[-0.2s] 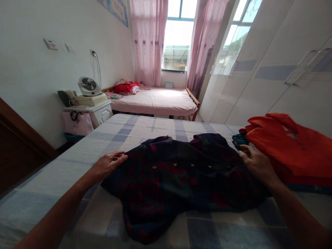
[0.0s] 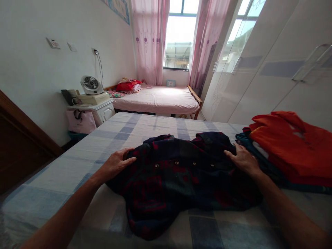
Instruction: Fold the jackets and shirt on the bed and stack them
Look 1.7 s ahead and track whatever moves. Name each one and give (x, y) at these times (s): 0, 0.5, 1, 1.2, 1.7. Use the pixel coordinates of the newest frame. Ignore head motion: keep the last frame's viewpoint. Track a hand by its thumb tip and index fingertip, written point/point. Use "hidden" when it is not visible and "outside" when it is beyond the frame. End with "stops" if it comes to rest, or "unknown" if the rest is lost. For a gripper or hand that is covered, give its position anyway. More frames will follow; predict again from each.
dark navy and red patterned shirt: (182, 176) (193, 175) (187, 176) (184, 179) (182, 159)
left hand: (136, 157)/(137, 150) (129, 205)/(133, 215) (146, 175)/(150, 174) (124, 164)/(129, 161) (130, 111)/(129, 110)
right hand: (226, 149)/(233, 143) (243, 152)/(242, 150) (210, 139)/(210, 131) (217, 140)/(215, 140) (233, 113)/(230, 111)

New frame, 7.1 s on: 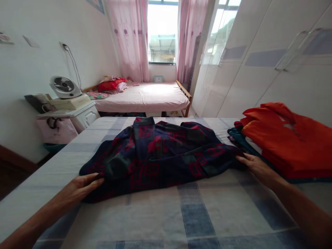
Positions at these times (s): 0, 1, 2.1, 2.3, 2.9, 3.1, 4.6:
dark navy and red patterned shirt: (163, 156) (168, 163) (166, 162) (163, 163) (157, 159) (157, 163) (165, 163)
right hand: (234, 156)/(230, 156) (246, 159)/(240, 155) (221, 131)/(221, 132) (205, 128)/(205, 129) (170, 121)/(170, 118) (155, 120)/(157, 117) (200, 150)/(201, 153)

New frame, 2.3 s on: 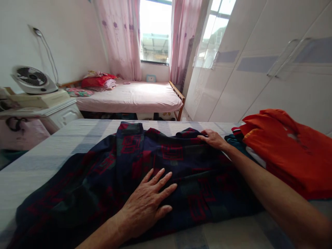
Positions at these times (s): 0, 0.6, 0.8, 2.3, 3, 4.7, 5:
dark navy and red patterned shirt: (153, 180) (145, 178) (145, 184) (155, 184) (150, 191) (155, 182) (153, 185)
left hand: (169, 209)/(178, 186) (147, 227)/(154, 218) (90, 229)/(101, 224) (96, 190)/(103, 177) (75, 207)/(83, 204) (60, 168)/(65, 163) (80, 144)/(81, 142)
right hand: (202, 135)/(202, 135) (163, 127)/(163, 122) (145, 125)/(148, 121) (199, 165)/(199, 167) (223, 164)/(218, 159) unknown

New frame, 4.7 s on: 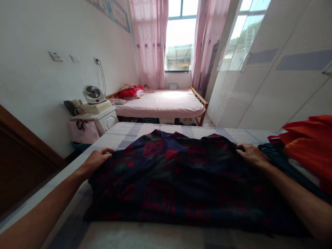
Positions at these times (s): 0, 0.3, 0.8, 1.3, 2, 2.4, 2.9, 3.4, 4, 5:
dark navy and red patterned shirt: (179, 181) (178, 183) (178, 177) (180, 180) (178, 188) (172, 188) (173, 187) (174, 190) (178, 188) (176, 187)
left hand: (113, 156)/(115, 153) (125, 141)/(124, 139) (152, 130)/(151, 130) (158, 130)/(156, 129) (131, 176)/(138, 173) (140, 151)/(139, 147) (128, 146)/(130, 150) (132, 149)/(131, 149) (172, 152)/(176, 149) (168, 157)/(171, 153)

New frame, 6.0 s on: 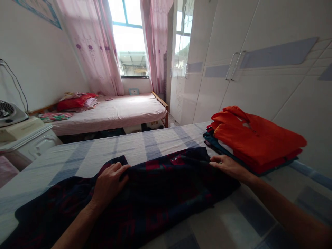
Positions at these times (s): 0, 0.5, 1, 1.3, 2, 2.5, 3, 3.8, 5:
dark navy and red patterned shirt: (140, 201) (141, 199) (140, 198) (137, 203) (140, 200) (139, 203) (137, 203) (147, 192) (141, 192)
left hand: (126, 173)/(129, 166) (126, 173)/(130, 167) (127, 173)/(130, 167) (126, 173)/(130, 167) (124, 170)/(125, 161) (112, 158)/(118, 156) (112, 152)/(117, 150) (114, 150)/(106, 149) (85, 171)/(83, 175)
right hand: (210, 163)/(209, 165) (205, 153)/(204, 156) (210, 145)/(208, 146) (207, 163)/(199, 153) (211, 134)/(209, 134) (194, 152)/(192, 152) (198, 165)/(190, 159) (189, 132)/(190, 129) (191, 141)/(196, 145)

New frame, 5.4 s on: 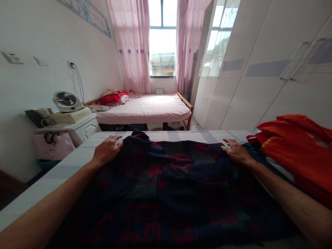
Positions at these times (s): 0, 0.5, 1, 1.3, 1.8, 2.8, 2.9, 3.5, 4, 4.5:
dark navy and red patterned shirt: (166, 194) (170, 190) (170, 192) (167, 194) (165, 202) (152, 208) (149, 211) (163, 205) (165, 209) (166, 202)
left hand: (124, 143)/(123, 139) (135, 137)/(131, 144) (140, 142)/(136, 145) (136, 142)/(135, 137) (108, 183)/(119, 176) (105, 168)/(118, 164) (113, 177)/(120, 165) (119, 184)/(126, 173) (122, 179)/(126, 177) (126, 165)/(130, 162)
right hand: (222, 146)/(222, 141) (214, 145)/(213, 144) (210, 147)/(208, 145) (213, 140)/(211, 137) (237, 175)/(230, 174) (163, 136)/(163, 136) (185, 151)/(185, 148) (188, 185)/(189, 180) (234, 162)/(223, 149) (224, 169)/(220, 167)

